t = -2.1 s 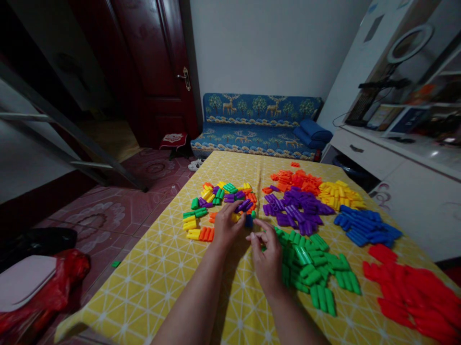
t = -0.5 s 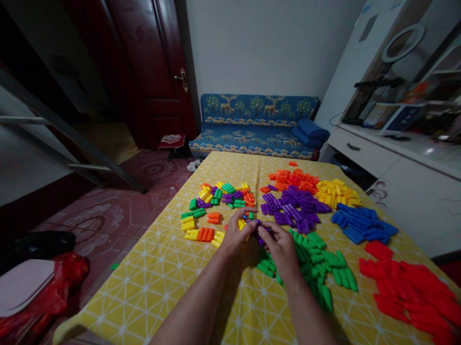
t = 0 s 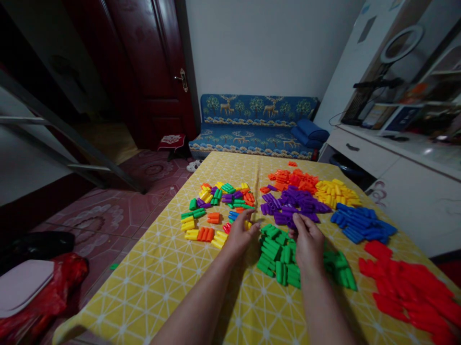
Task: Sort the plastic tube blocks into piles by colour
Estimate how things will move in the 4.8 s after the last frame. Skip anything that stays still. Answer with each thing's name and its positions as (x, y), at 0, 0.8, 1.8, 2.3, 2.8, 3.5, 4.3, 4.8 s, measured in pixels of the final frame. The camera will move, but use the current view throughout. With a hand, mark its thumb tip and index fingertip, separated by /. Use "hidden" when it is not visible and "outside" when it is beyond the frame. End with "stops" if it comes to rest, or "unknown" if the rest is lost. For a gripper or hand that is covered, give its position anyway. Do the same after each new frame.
yellow tube block: (249, 225) (264, 219) (336, 185) hidden hidden hidden hidden hidden
blue tube block: (233, 217) (233, 217) (233, 217) (233, 217) (233, 217) (233, 217) (233, 217) (241, 211)
orange tube block: (215, 218) (215, 218) (215, 218) (215, 218) (215, 218) (236, 237) (224, 248) (224, 248)
bunch of yellow and orange tube blocks: (200, 234) (200, 234) (200, 234) (200, 234) (200, 234) (200, 234) (185, 235) (224, 215)
green tube blocks: (194, 214) (194, 214) (194, 214) (194, 214) (208, 219) (228, 226) (225, 227) (231, 233)
left hand: (259, 225)/(256, 211) (266, 226)/(260, 223) (263, 229)/(266, 231) (260, 233)/(263, 227) (203, 205)/(196, 198) (228, 213)/(231, 210) (196, 238)/(185, 219) (225, 229)/(226, 213)
right hand: (295, 213)/(293, 214) (263, 224)/(266, 213) (322, 183)/(329, 181) (254, 227)/(259, 216) (250, 233)/(251, 222) (249, 233)/(250, 222) (247, 234)/(242, 223) (236, 245)/(230, 229)

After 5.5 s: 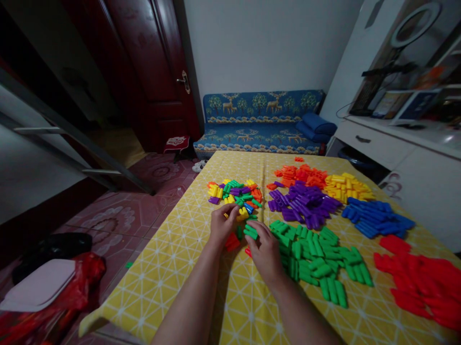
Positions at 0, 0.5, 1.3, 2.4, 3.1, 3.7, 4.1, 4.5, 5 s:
red tube block: (249, 252) (249, 252) (249, 252) (258, 245) (261, 241) (354, 227) (393, 259) hidden hidden
green tube blocks: (251, 232) (268, 227) (267, 231) (279, 246) hidden hidden hidden hidden hidden
green tube block: hidden hidden hidden (239, 231) (240, 224) (243, 226) (256, 222) (270, 240) (309, 242)
left hand: (238, 208)/(240, 209) (247, 226)/(256, 217) (262, 223)/(258, 222) (242, 221)/(237, 217) (240, 230)/(246, 223) (243, 231)/(251, 226) (253, 223)/(254, 219) (266, 232)/(263, 236) (244, 218)/(248, 207)
right hand: (251, 234)/(246, 222) (267, 228)/(265, 217) (255, 228)/(256, 217) (266, 246)/(266, 238) (263, 243)/(252, 237) (351, 230)/(352, 222) (376, 248)/(372, 240) (265, 240)/(261, 229) (298, 232)/(297, 233)

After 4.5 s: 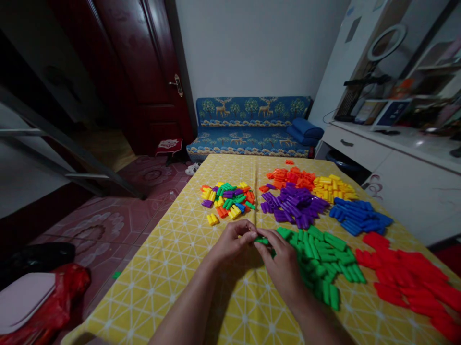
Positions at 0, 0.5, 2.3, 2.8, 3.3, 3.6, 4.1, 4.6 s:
blue tube block: (240, 207) (240, 207) (240, 207) (240, 207) (240, 207) (237, 215) (235, 223) (235, 223)
green tube block: (262, 241) (298, 241) hidden hidden hidden hidden hidden hidden
yellow tube block: (234, 212) hidden (327, 185) hidden hidden hidden hidden hidden
bunch of orange tube blocks: (250, 196) (250, 196) (250, 196) (250, 196) (251, 192) (248, 201) (245, 212) (245, 212)
left hand: (258, 234)/(256, 237) (237, 220)/(241, 209) (234, 220)/(239, 216) (227, 214)/(232, 209) (257, 196)/(253, 185) (251, 204)/(251, 196) (257, 197)/(260, 193) (264, 194)/(265, 195)
right hand: (258, 242)/(253, 231) (289, 233)/(288, 233) (316, 187)/(321, 181) (244, 233)/(246, 220) (247, 227)/(251, 216) (248, 227)/(252, 215) (252, 227)/(256, 214) (252, 227)/(254, 215)

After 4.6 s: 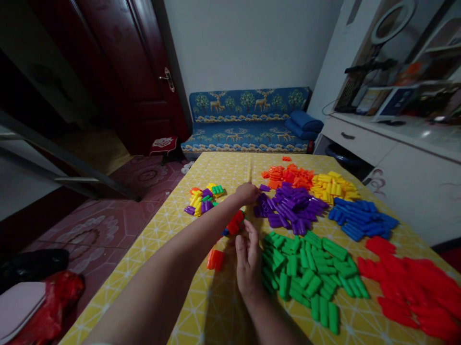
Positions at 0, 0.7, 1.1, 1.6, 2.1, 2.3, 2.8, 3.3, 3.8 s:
green tube blocks: (218, 191) (219, 189) (213, 201) (210, 223) (207, 227) (205, 231) (231, 237) (259, 243) (309, 243)
left hand: (258, 196)/(260, 196) (228, 189)/(225, 185) (217, 208)/(221, 200) (220, 220)/(221, 214) (213, 221)/(214, 217) (204, 222)/(213, 215) (231, 232)/(232, 220) (234, 237)/(240, 232) (224, 240)/(227, 224)
right hand: (241, 237)/(245, 221) (237, 237)/(238, 223) (234, 236)/(245, 218) (226, 245)/(235, 221) (232, 237)/(233, 234) (230, 238)/(236, 222) (234, 240)/(238, 226) (268, 234)/(267, 224) (301, 229)/(299, 229)

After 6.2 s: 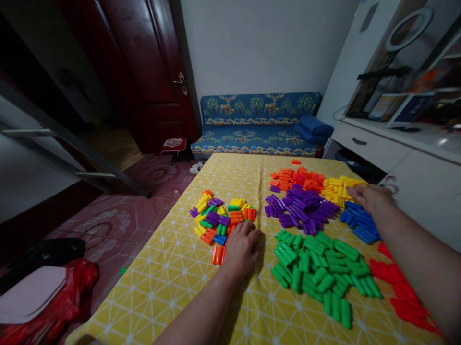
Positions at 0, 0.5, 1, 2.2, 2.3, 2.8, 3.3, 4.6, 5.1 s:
yellow tube block: (357, 189) (391, 207) stops
orange tube block: hidden hidden hidden (255, 244) (257, 248) (351, 266) (328, 211) hidden hidden
left hand: (260, 244)/(265, 236) (259, 245)/(264, 238) (252, 238)/(259, 235) (247, 238)/(253, 228) (246, 239)/(251, 229) (258, 244)/(264, 251) (259, 244)/(263, 255) (226, 227)/(214, 206) (222, 221)/(226, 213)
right hand: (350, 172)/(358, 179) (260, 229)/(262, 219) (259, 238)/(258, 229) (254, 246)/(253, 235) (254, 250)/(251, 238) (364, 267)/(362, 258) (329, 210)/(329, 206) (251, 244)/(248, 233) (249, 244)/(247, 233)

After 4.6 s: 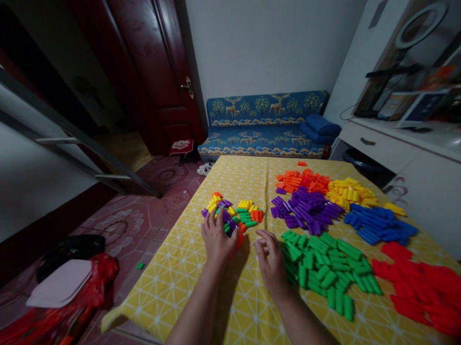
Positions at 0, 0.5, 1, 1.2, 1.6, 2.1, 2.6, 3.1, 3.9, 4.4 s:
bunch of purple tube blocks: (230, 222) (230, 223) (253, 237) (259, 238) (262, 249) (263, 248) (270, 239) (300, 197) hidden hidden
left hand: (236, 228)/(224, 208) (232, 222)/(235, 215) (255, 235)/(248, 227) (247, 228)/(248, 224) (251, 232)/(250, 249) (251, 231)/(252, 250) (256, 233)/(256, 250) (258, 233)/(258, 251) (246, 234)/(246, 220) (253, 226)/(249, 215)
right hand: (259, 243)/(256, 233) (257, 243)/(255, 233) (252, 246)/(256, 232) (261, 243)/(261, 232) (256, 248)/(260, 237) (258, 247)/(260, 240) (263, 235)/(265, 234) (294, 198)/(302, 195) (256, 241)/(255, 231) (257, 239)/(254, 231)

